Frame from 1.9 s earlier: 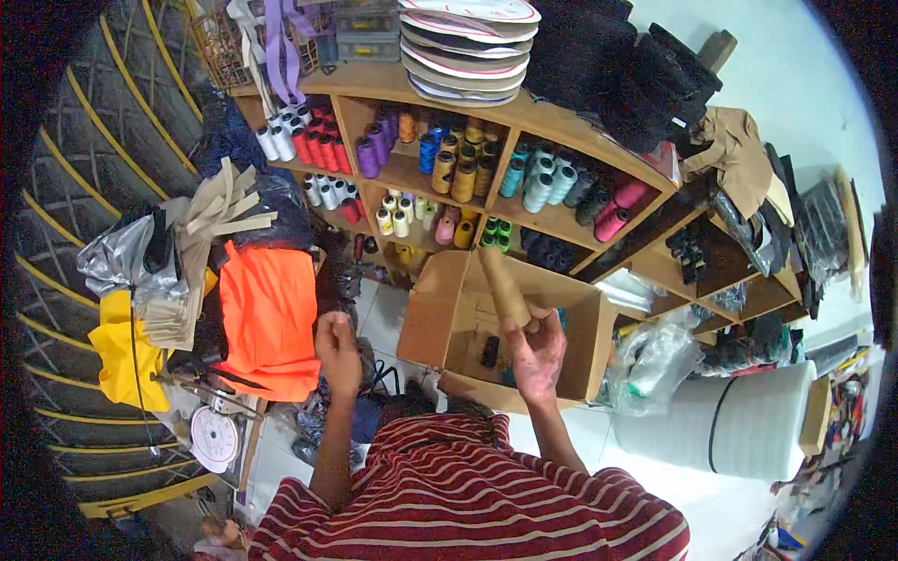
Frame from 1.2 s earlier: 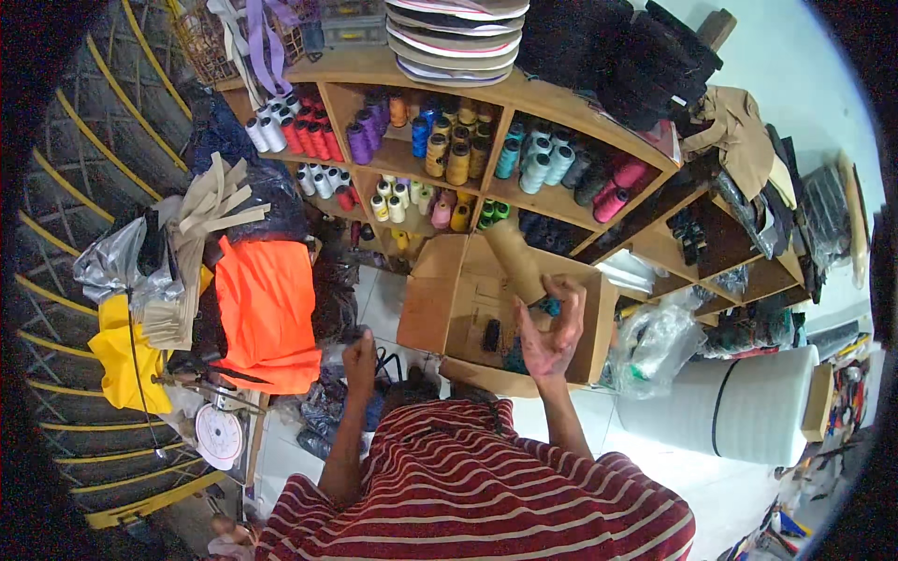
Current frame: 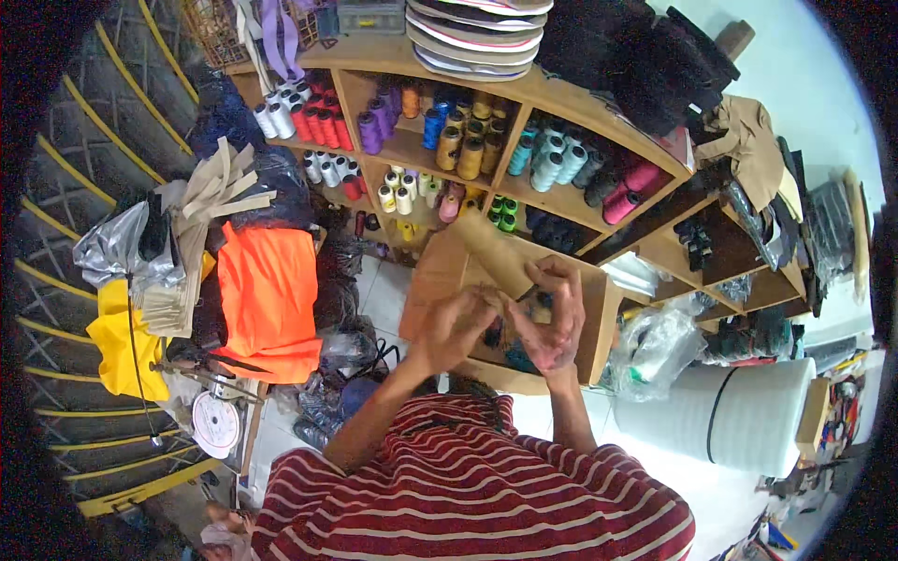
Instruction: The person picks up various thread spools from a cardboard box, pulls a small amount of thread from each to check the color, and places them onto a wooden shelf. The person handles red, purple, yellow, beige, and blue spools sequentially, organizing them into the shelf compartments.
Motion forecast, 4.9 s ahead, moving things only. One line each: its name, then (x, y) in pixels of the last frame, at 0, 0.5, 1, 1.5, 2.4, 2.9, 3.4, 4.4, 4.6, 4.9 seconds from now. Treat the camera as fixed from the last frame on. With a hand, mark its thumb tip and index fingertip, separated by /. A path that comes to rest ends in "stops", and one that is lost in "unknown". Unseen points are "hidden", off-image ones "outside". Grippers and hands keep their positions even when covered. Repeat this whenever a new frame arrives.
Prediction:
beige thread spool: (495, 255) (573, 205) (638, 189) (522, 233) (510, 249) (488, 248) (465, 306) (475, 289) (483, 268) (468, 299)
left hand: (480, 317)/(477, 298) (357, 377)/(356, 381) (323, 415)/(313, 413) (493, 311)/(463, 244) (387, 313)/(349, 269) (468, 312)/(477, 323) (465, 258)/(457, 257) (466, 298)/(458, 299) (474, 313)/(475, 313) (449, 255)/(443, 258)
right hand: (513, 301)/(538, 266) (580, 250)/(615, 227) (633, 230)/(667, 214) (538, 276)/(570, 247) (526, 293)/(552, 255) (511, 293)/(537, 255) (502, 332)/(508, 291) (504, 323)/(509, 278) (509, 303)/(524, 264) (503, 325)/(509, 277)

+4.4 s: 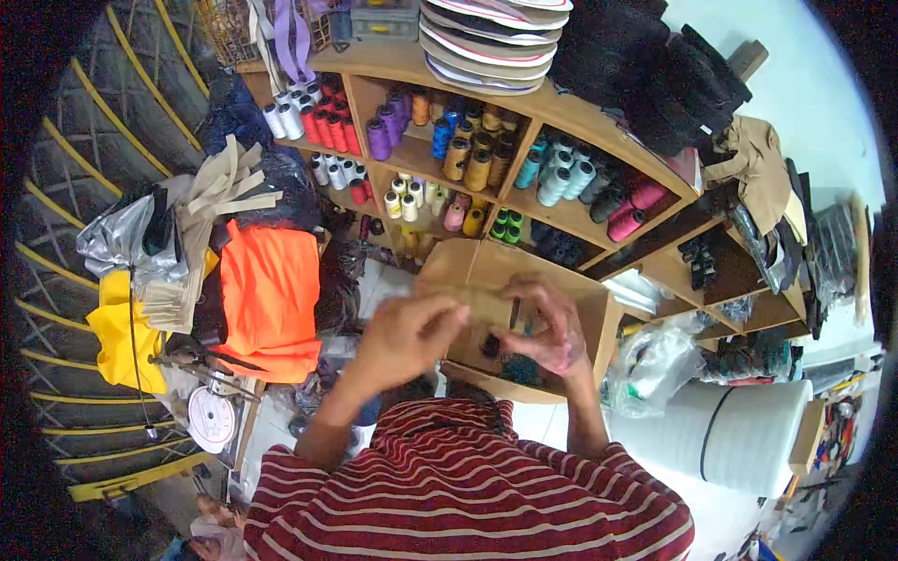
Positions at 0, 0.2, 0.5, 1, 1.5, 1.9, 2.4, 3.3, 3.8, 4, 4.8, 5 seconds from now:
beige thread spool: (474, 304) (483, 283) (467, 314) (458, 321) (456, 319) (481, 278) (480, 284) (466, 337) (459, 312) (435, 303) (416, 262) (424, 252)
left hand: (465, 314)/(457, 314) (472, 327)/(474, 327) (450, 269)/(444, 271) (439, 270)/(441, 276) (440, 295)/(442, 301) (459, 323)/(458, 326) (449, 310)/(447, 319) (415, 271)/(418, 282) (458, 335)/(448, 292) (449, 316)/(429, 271) (436, 257)/(418, 242) (437, 250)/(424, 232)
right hand: (502, 338)/(509, 294) (508, 320)/(524, 280) (501, 340)/(509, 294) (492, 343)/(501, 301) (492, 338)/(502, 297) (498, 316)/(518, 277) (506, 317)/(525, 277) (496, 348)/(495, 305) (494, 311)/(488, 293) (483, 290)/(460, 297) (439, 283)/(424, 280) (432, 291)/(431, 282)

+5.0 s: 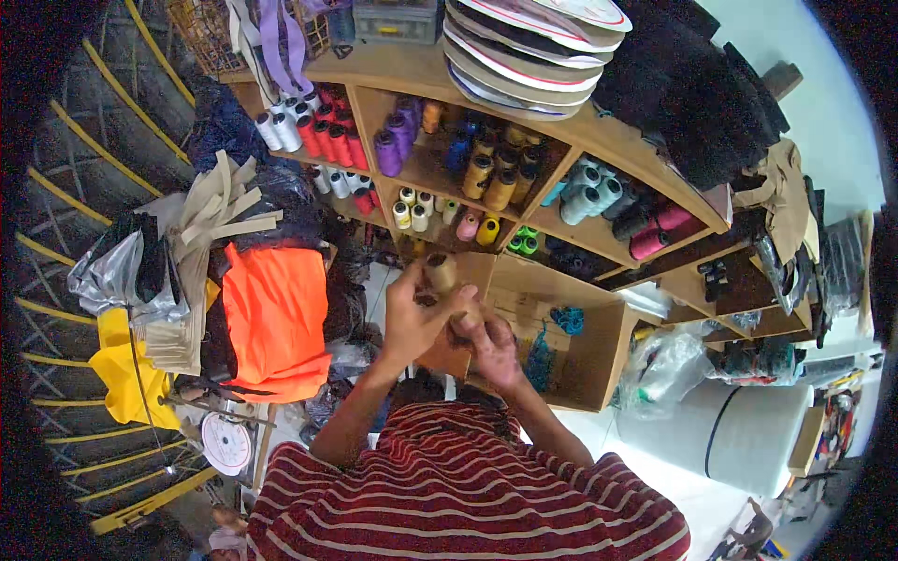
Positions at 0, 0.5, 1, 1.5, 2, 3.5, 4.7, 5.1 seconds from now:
beige thread spool: (450, 289) (435, 120) hidden hidden hidden hidden hidden hidden
left hand: (468, 293)/(452, 270) (440, 108)/(430, 101) (454, 82)/(448, 70) (463, 83)/(458, 70) (462, 85)/(456, 69) (493, 369)/(490, 362) (510, 354)/(517, 348) (505, 349)/(517, 340)
right hand: (458, 327)/(456, 314) (505, 334)/(496, 319) (519, 357)/(511, 345) (531, 359)/(520, 348) (527, 361)/(519, 352) (506, 353)/(511, 338) (547, 326)/(555, 313) (551, 329)/(562, 314)

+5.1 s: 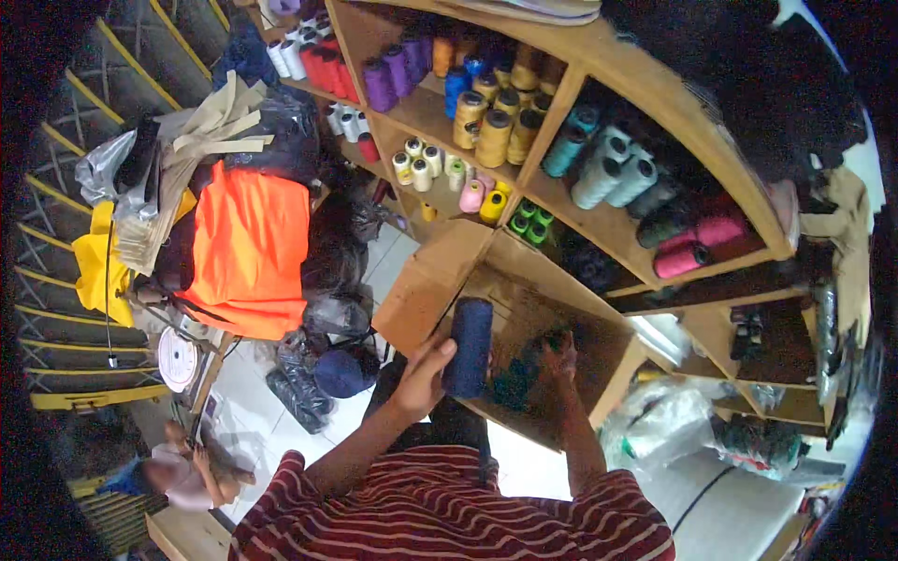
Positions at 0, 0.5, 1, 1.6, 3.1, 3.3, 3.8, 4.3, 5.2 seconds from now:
thick navy thread spool: (469, 346) (440, 355) (404, 320) (432, 314) (433, 317) (437, 322) (450, 317) (438, 321) (422, 316)
slimmer navy thread spool: (556, 342) (515, 376) (464, 387) (456, 399) (466, 407) (470, 407) (477, 407) (471, 407) (468, 412)
left hand: (447, 339)/(474, 334) (408, 355)/(447, 338) (344, 318)/(392, 306) (396, 326)/(390, 292) (400, 312)/(395, 268) (398, 303)/(392, 285) (367, 263)/(370, 260) (397, 304)/(387, 297) (424, 347)/(403, 234)
right hand: (545, 340)/(562, 327) (546, 357)/(533, 343) (482, 364)/(466, 346) (405, 381)/(443, 364) (427, 384)/(452, 379) (416, 387)/(448, 380) (435, 386)/(472, 370) (419, 387)/(456, 380) (421, 394)/(459, 377)

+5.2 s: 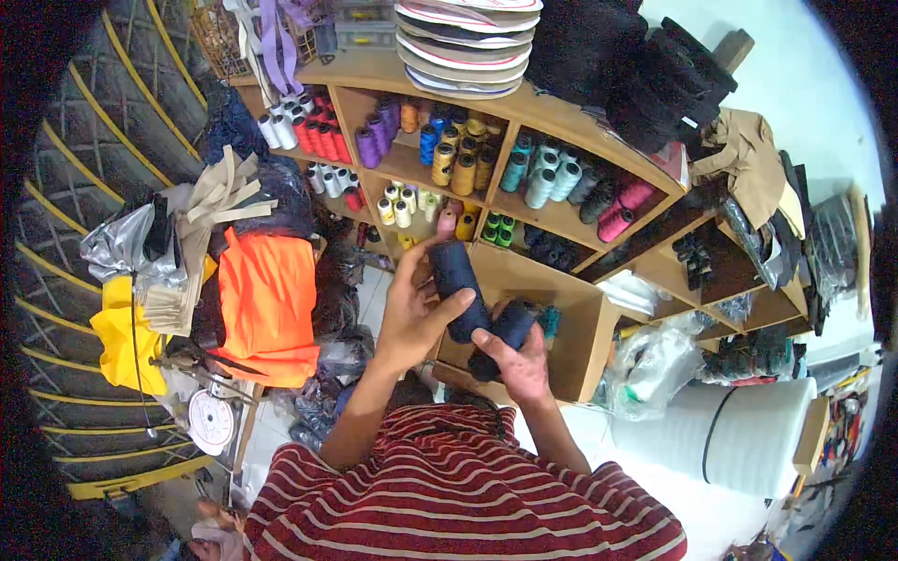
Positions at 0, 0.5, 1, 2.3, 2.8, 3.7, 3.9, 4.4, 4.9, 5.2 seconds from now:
thick navy thread spool: (457, 290) (457, 294) (455, 297) (468, 288) (462, 286) (452, 317) (463, 321) (471, 325) (509, 298) (510, 295)
slimmer navy thread spool: (502, 339) (506, 341) (502, 345) (511, 338) (506, 340) (515, 340) (515, 333) (494, 310) (463, 288) (469, 290)
left hand: (471, 296)/(440, 240) (414, 251)/(420, 239) (417, 257)/(417, 240) (470, 302)/(438, 258) (468, 298)/(436, 239) (455, 310)/(462, 294) (461, 306)/(471, 301) (461, 298)/(487, 291) (459, 291)/(467, 263) (487, 317)/(449, 245)
right hand: (472, 333)/(489, 322) (471, 335)/(491, 326) (484, 328)/(495, 320) (471, 336)/(504, 318) (481, 331)/(497, 318) (526, 333)/(514, 314) (524, 327)/(516, 306) (501, 309)/(504, 297) (502, 328)/(519, 305) (512, 319)/(509, 304)

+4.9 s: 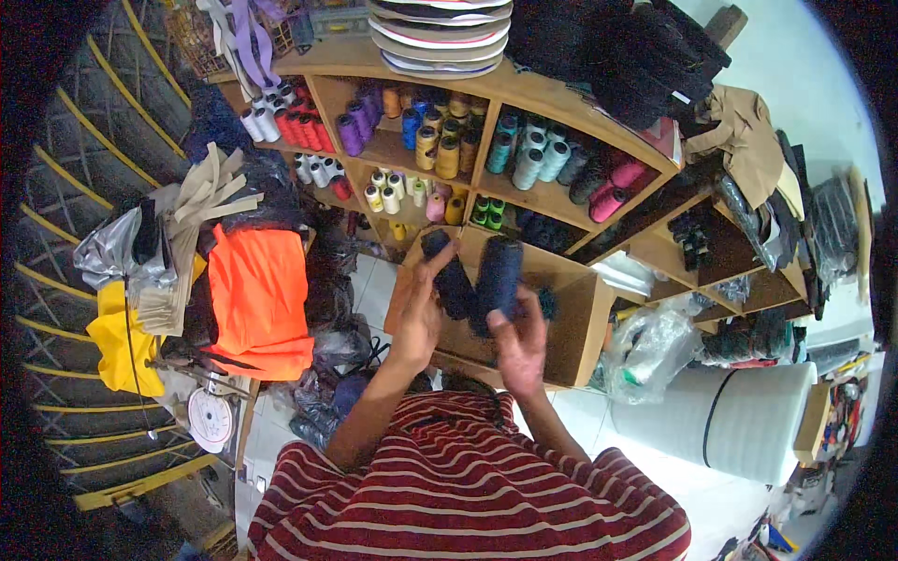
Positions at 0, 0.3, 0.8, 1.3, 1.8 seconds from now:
thick navy thread spool: (497, 283) (498, 280) (492, 266) (498, 269) (510, 257)
slimmer navy thread spool: (448, 273) (453, 276) (461, 275) (463, 286) (478, 260)
left hand: (443, 277)/(452, 248) (473, 304)/(431, 230) (471, 301)/(439, 226) (460, 296)/(467, 280) (425, 304)/(428, 299)
right hand: (489, 314)/(507, 291) (500, 304)/(497, 289) (467, 314)/(485, 282) (463, 323)/(488, 289) (483, 299)/(504, 271)

